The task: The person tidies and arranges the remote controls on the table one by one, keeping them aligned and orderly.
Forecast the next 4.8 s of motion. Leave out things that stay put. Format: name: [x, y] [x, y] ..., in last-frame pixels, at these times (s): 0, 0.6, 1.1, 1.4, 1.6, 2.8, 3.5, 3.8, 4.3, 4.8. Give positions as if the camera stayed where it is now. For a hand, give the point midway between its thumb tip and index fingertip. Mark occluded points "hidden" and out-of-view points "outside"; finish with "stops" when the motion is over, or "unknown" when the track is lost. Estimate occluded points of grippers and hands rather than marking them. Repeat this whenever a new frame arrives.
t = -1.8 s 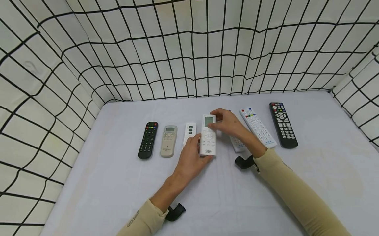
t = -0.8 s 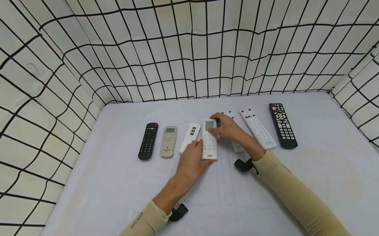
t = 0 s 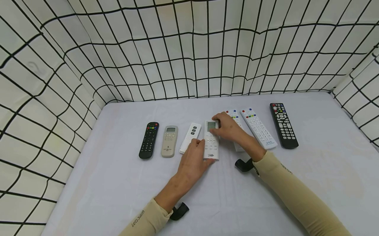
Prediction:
left hand: [203, 151] [200, 150] [193, 140] [192, 140] [192, 140] [205, 133] [215, 125] [217, 124] [220, 121] [222, 116]
right hand: [204, 125] [205, 123] [211, 118] [212, 118] [214, 118] [228, 124] [234, 133] [236, 136] [238, 140] [237, 143]

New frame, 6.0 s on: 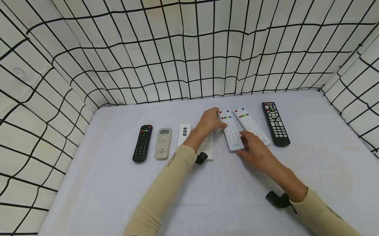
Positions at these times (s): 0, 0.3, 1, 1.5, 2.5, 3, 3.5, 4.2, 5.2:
white TV remote with colored buttons: [231, 130] [231, 130] [231, 130] [231, 131] [230, 135] [229, 137] stops
left hand: [214, 116] [215, 116] [215, 116] [215, 117] [217, 121] [216, 123] [216, 124] [216, 123] [225, 114]
right hand: [231, 142] [231, 142] [231, 142] [230, 143] [228, 148] [226, 150] [227, 151] [227, 152] [245, 141]

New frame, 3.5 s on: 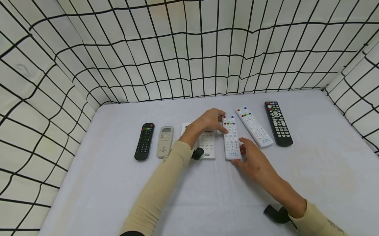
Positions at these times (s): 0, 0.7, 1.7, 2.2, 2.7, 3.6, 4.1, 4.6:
left hand: [219, 123] [219, 123] [227, 113] [230, 112] [233, 112] [233, 113] [233, 112] [238, 114]
right hand: [229, 150] [229, 152] [247, 141] [254, 141] stops

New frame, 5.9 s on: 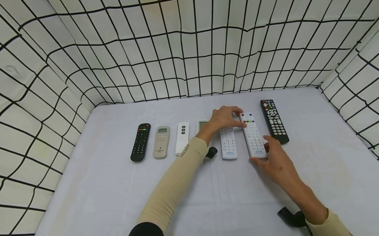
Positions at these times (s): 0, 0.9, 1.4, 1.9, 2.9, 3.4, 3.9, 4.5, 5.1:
left hand: [236, 118] [236, 119] [236, 119] [236, 119] [248, 111] [250, 111] [256, 110] [264, 111] [263, 112]
right hand: [250, 149] [247, 151] [247, 151] [250, 145] [268, 140] [273, 140] stops

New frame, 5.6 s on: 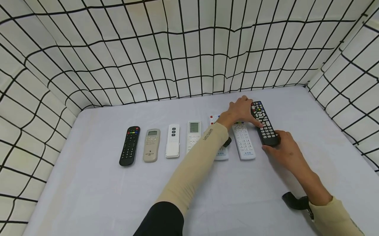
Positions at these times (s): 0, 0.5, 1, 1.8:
large black remote with white buttons: [265, 123] [265, 122] [264, 124] [270, 132]
left hand: [249, 112] [251, 109] [250, 111] [255, 118]
right hand: [263, 139] [262, 138] [261, 140] [268, 150]

